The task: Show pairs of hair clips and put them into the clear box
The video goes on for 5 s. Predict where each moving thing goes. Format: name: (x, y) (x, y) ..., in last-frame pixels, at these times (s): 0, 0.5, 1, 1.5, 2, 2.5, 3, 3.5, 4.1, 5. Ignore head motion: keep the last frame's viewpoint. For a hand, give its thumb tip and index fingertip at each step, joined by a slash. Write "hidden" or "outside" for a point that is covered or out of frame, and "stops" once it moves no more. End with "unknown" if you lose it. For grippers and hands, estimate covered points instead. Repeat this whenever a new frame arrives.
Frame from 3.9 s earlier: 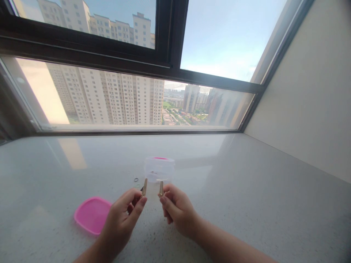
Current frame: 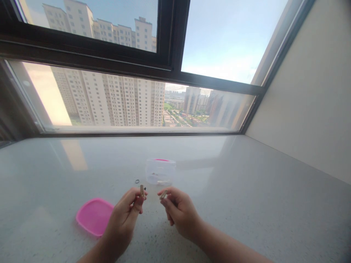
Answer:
beige hair clip: (142, 191) (143, 193) (143, 191) (138, 195) (144, 190) (142, 191) (148, 189) (154, 198) (155, 199) (156, 194)
beige hair clip: (163, 197) (163, 195) (163, 193) (161, 194) (161, 196) (160, 196) (160, 193) (155, 203) (157, 199) (158, 194)
left hand: (144, 196)/(147, 198) (144, 197)/(147, 200) (144, 196)/(147, 200) (143, 196)/(146, 197) (145, 196)/(148, 200) (144, 196)/(147, 199) (147, 198)/(148, 208) (153, 207)/(154, 215) (155, 208)/(155, 214) (156, 210)/(160, 202)
right hand: (161, 198)/(158, 198) (161, 199)/(159, 199) (161, 199)/(158, 202) (159, 201)/(158, 203) (158, 202)/(157, 204) (158, 204)/(156, 204) (159, 202)/(156, 204) (153, 215)/(152, 224) (156, 208)/(155, 218) (158, 201)/(160, 207)

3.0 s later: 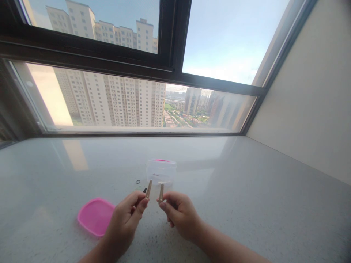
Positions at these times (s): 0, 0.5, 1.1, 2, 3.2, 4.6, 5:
beige hair clip: (149, 189) (155, 198) (156, 199) (157, 194) (171, 178) (166, 177) (163, 175)
beige hair clip: (161, 194) (156, 203) (158, 199) (158, 194) (172, 178) (168, 176) (165, 176)
left hand: (148, 199)/(148, 208) (154, 208)/(155, 215) (155, 209)/(155, 215) (157, 211)/(161, 202) (155, 210)/(159, 203) (155, 218)/(161, 221) (151, 213)/(157, 212)
right hand: (159, 203)/(157, 205) (154, 216)/(152, 225) (157, 208)/(156, 218) (159, 202)/(161, 208) (174, 176)/(173, 183) (177, 181)/(166, 179) (176, 180)/(173, 182)

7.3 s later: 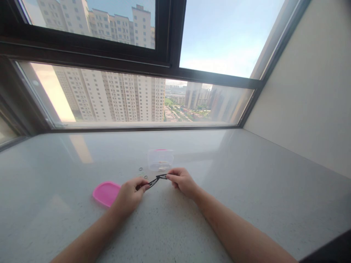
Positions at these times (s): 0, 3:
left hand: (150, 185)/(152, 188) (157, 188)/(156, 188)
right hand: (166, 176)/(166, 181) (158, 193)/(158, 184)

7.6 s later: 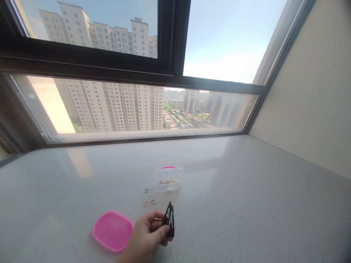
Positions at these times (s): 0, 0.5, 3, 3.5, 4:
black snap hair clip: (167, 218) (165, 213) (163, 205) hidden hidden
black snap hair clip: (171, 221) (169, 215) (169, 205) stops
left hand: (173, 226)/(168, 225) (173, 217)/(166, 216) (168, 211)/(168, 210) unknown

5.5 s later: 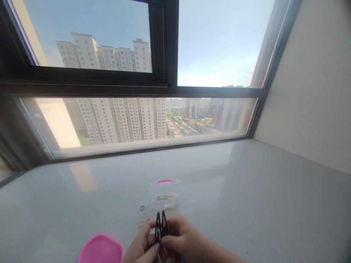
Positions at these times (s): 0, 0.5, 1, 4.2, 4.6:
left hand: (164, 243)/(165, 227) (163, 241)/(164, 233) (163, 238)/(163, 230) (166, 245)/(172, 233) (168, 244)/(172, 233)
right hand: (158, 247)/(153, 238) (160, 240)/(155, 234) (160, 246)/(154, 229) (159, 249)/(153, 234) (159, 246)/(157, 239)

